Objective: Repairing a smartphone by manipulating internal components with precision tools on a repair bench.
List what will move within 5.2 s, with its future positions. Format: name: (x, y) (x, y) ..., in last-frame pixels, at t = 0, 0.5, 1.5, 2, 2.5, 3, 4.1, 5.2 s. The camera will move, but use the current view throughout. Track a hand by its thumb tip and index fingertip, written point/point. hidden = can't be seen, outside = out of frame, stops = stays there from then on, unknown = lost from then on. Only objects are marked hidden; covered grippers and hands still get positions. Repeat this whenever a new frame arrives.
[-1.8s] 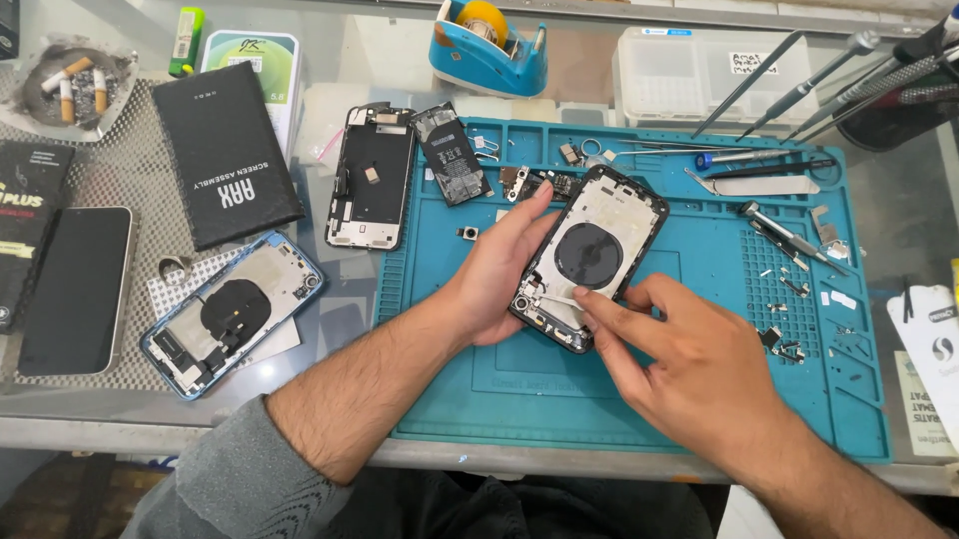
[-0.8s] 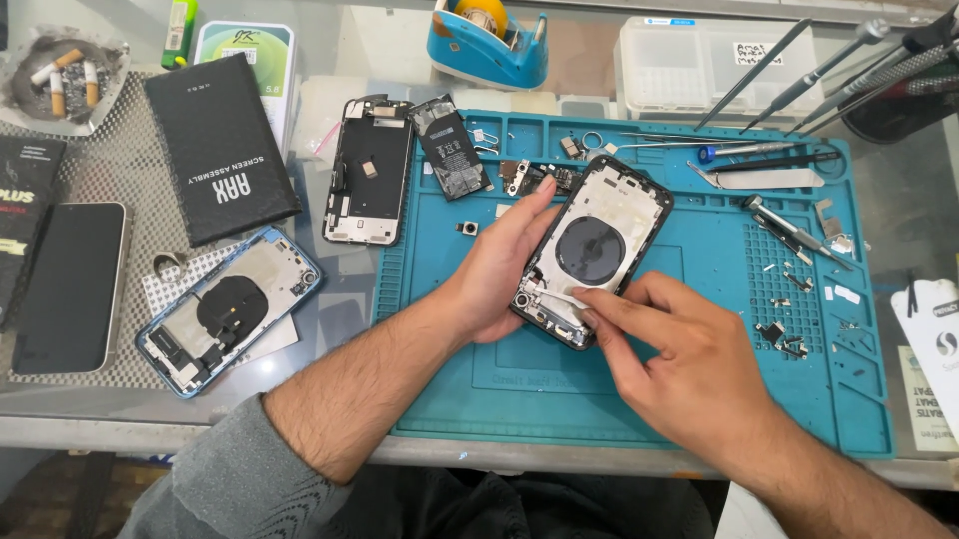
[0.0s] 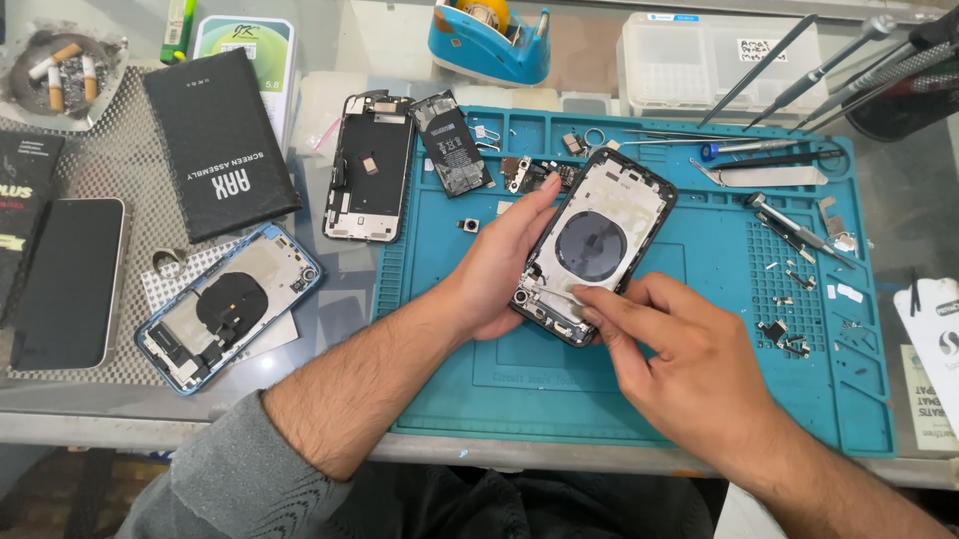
black phone housing with charging coil: (592, 247) (591, 246) (583, 224) stops
left hand: (556, 177)/(611, 200) (557, 179)/(612, 193) (539, 163)/(622, 206) (540, 165)/(625, 206) (540, 163)/(624, 204) (539, 163)/(622, 201) (535, 165)/(619, 204) (544, 165)/(624, 205)

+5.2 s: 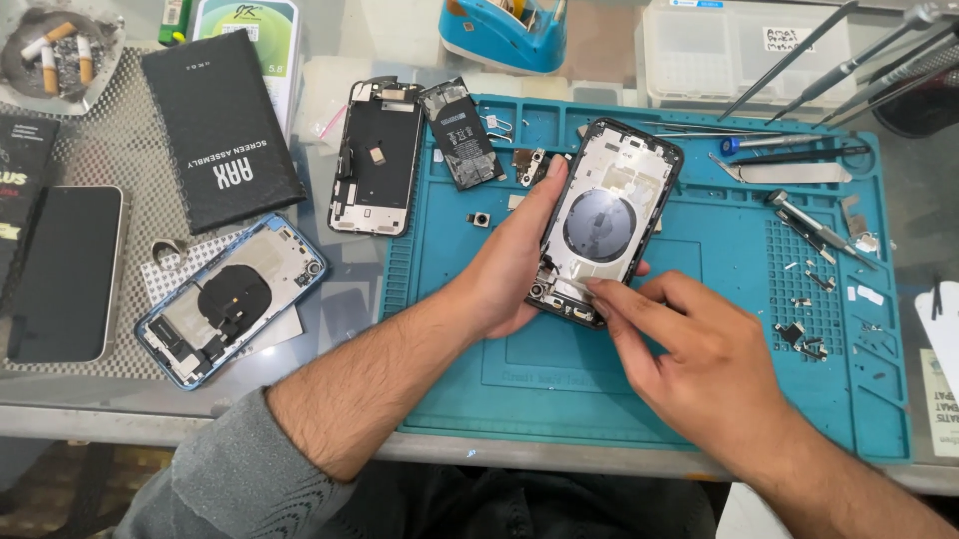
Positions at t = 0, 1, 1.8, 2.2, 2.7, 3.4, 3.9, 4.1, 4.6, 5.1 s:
black phone housing with charging coil: (602, 225) (607, 219) (610, 217) (613, 217) (616, 217) (612, 223) (613, 224) (608, 229) (594, 290) (597, 329)
thin silver scalpel tool: (584, 290) (566, 294) (605, 271) (609, 268) (606, 269) (591, 279) (594, 275) (597, 270) (595, 299) (599, 330)
left hand: (561, 158)/(643, 201) (576, 150)/(646, 207) (564, 146)/(646, 175) (573, 144)/(652, 179) (573, 141)/(655, 177) (569, 146)/(649, 183) (576, 145)/(651, 191) (574, 149)/(651, 197) (589, 187)/(639, 288) (598, 187)/(622, 312)
right hand: (612, 305)/(594, 282) (614, 303)/(601, 283) (654, 267)/(657, 243) (656, 264)/(658, 242) (653, 265)/(656, 242) (643, 273)/(641, 245) (642, 272)/(645, 238) (644, 263)/(648, 234) (622, 280)/(619, 268) (618, 310)/(604, 304)

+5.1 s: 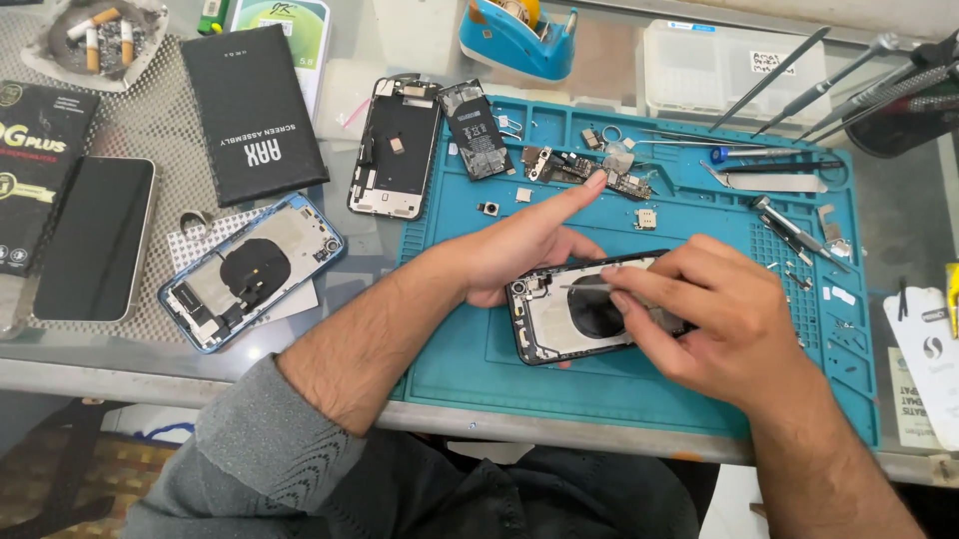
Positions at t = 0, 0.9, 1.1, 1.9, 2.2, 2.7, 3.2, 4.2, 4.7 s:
black phone housing with charging coil: (598, 307) (599, 326) (601, 327) (597, 309) (599, 330) (624, 232) (589, 285) (600, 291) (604, 294)
thin silver scalpel tool: (605, 287) (764, 177) (756, 178) stops
black tweezers: (779, 168) hidden hidden (790, 148) (701, 257) (741, 251) (731, 261) (709, 281) (696, 274)
left hand: (604, 174)/(620, 295) (621, 202)/(614, 232) (619, 202)/(615, 286) (608, 183)/(606, 264) (625, 205)/(607, 292) (561, 176)/(575, 166) (615, 254)/(614, 256) (603, 270)/(604, 288) (598, 271)/(578, 297)
right hand: (618, 289)/(606, 281) (776, 177)/(763, 167) (792, 171)/(771, 159) (813, 160)/(806, 155) (646, 292)/(642, 259) (685, 240)/(675, 241) (654, 305)/(650, 298) (629, 256)/(643, 236) (637, 245)/(639, 244)

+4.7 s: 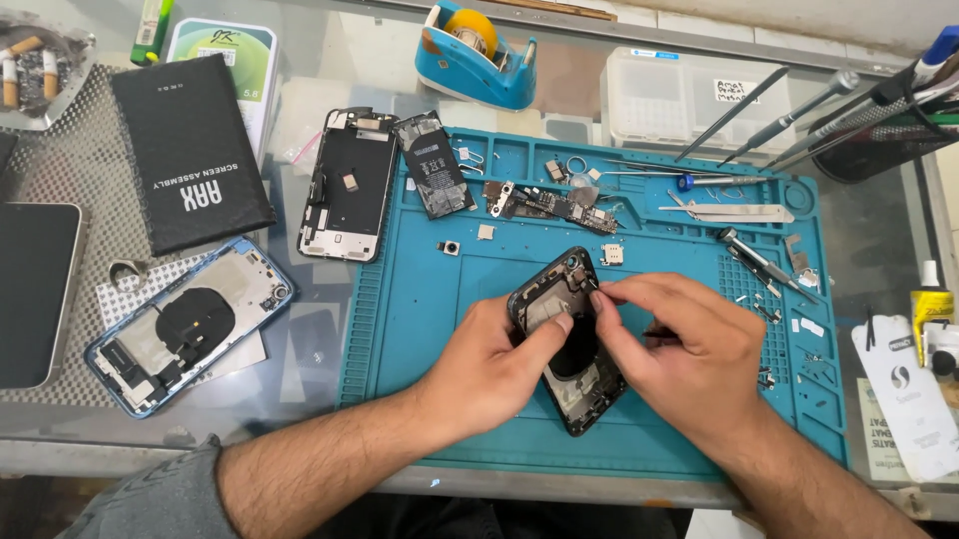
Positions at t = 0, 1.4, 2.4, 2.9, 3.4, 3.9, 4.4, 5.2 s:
black tweezers: (661, 334) (687, 344) (681, 282) (620, 300) (623, 320) (621, 327) (614, 329) (614, 340)
left hand: (563, 319)/(543, 347) (585, 324)/(566, 356) (564, 322)/(530, 356) (534, 288)/(555, 301) (513, 275)/(557, 224) (519, 249)/(567, 248) (515, 251)/(565, 247) (520, 252)/(565, 259)
right hand: (602, 294)/(604, 293) (593, 333)/(608, 316) (620, 298)/(607, 287) (604, 299)/(598, 268) (593, 307)/(586, 282) (586, 314)/(573, 289) (584, 320)/(570, 290) (583, 319)/(565, 291)

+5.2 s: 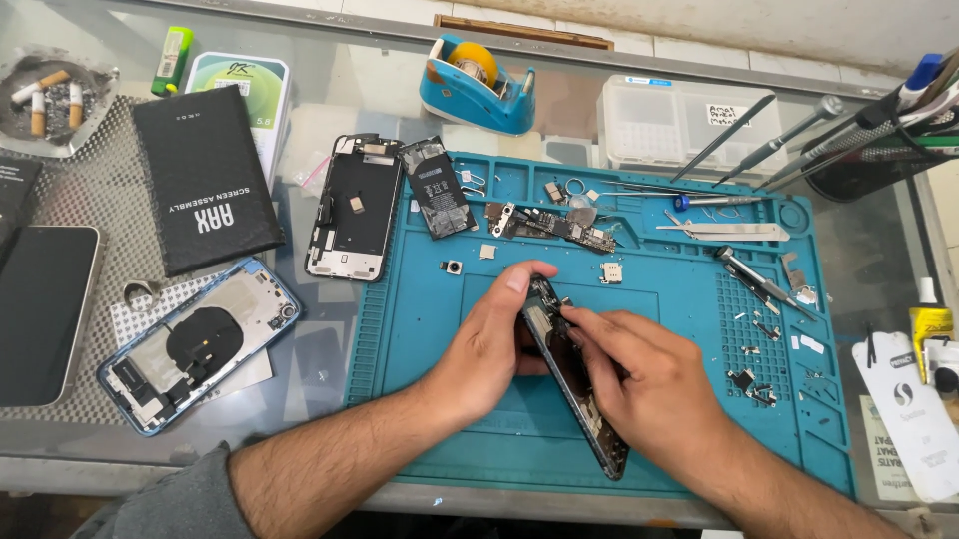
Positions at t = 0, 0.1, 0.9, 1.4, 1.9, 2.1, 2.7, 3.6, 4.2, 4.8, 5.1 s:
black phone housing with charging coil: (571, 374) (571, 376) (568, 378) (569, 376) (570, 374) (570, 375) (556, 375) (530, 362) (531, 365) (531, 354) (533, 355)
left hand: (518, 273)/(562, 279) (517, 273)/(562, 280) (518, 277)/(563, 279) (517, 277)/(561, 276) (518, 275)/(562, 276) (520, 275)/(564, 274) (505, 287)/(563, 271) (487, 298)/(572, 287) (481, 303)/(563, 288) (519, 292)/(561, 270) (521, 296)/(571, 265)
right hand: (580, 339)/(563, 311) (583, 339)/(564, 310) (584, 334)/(564, 310) (581, 332)/(565, 311) (581, 332)/(564, 309) (581, 331)/(564, 310) (584, 334)/(572, 311) (572, 351)/(575, 326) (574, 342)/(572, 317) (578, 345)/(581, 325) (579, 343)/(580, 326)

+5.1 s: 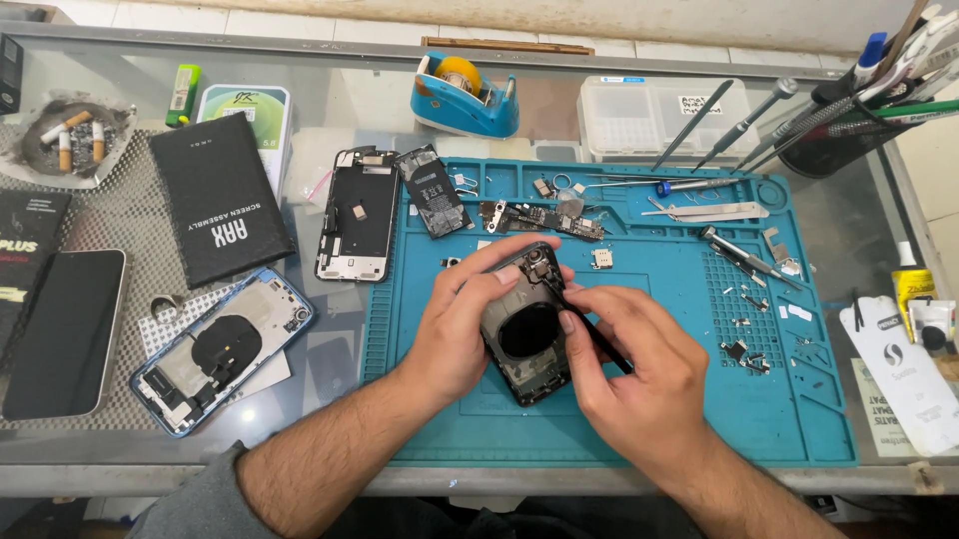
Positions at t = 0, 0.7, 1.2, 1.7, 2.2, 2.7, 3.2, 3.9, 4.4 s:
black phone housing with charging coil: (527, 328) (532, 353) (530, 354) (530, 353) (529, 356) (541, 372) (532, 357) (539, 369) (537, 371)
black tweezers: (596, 332) (584, 338) (580, 340) (579, 341) (577, 341) (584, 343) (581, 327) (609, 314) (595, 325)
left hand: (513, 273)/(557, 245) (484, 273)/(541, 242) (484, 267)/(542, 242) (481, 266)/(542, 243) (481, 267)/(542, 249) (498, 282)/(555, 278) (494, 273)/(556, 246) (513, 290)/(569, 238) (511, 291)/(568, 234)
right hand: (569, 315)/(568, 298) (556, 320)/(550, 302) (551, 322)/(544, 302) (553, 322)/(543, 302) (548, 320)/(542, 302) (561, 315)/(550, 299) (557, 314)/(554, 287) (557, 299)/(564, 286) (557, 299)/(549, 290)

